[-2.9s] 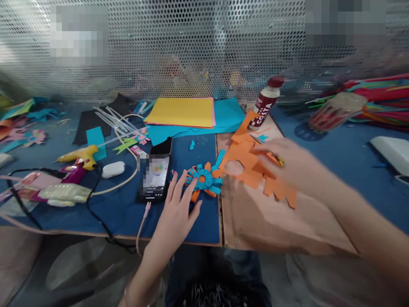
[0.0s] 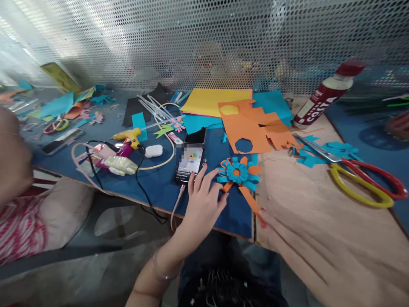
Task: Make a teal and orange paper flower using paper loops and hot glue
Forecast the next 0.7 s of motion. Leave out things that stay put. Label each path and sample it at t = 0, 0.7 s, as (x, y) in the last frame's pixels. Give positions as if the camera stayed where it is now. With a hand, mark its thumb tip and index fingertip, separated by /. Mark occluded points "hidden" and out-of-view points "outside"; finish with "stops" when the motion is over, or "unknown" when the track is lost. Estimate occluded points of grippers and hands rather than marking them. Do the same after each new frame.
orange paper strip: (251, 202) (242, 209)
right hand: (283, 254)/(256, 238) (243, 238)/(240, 219)

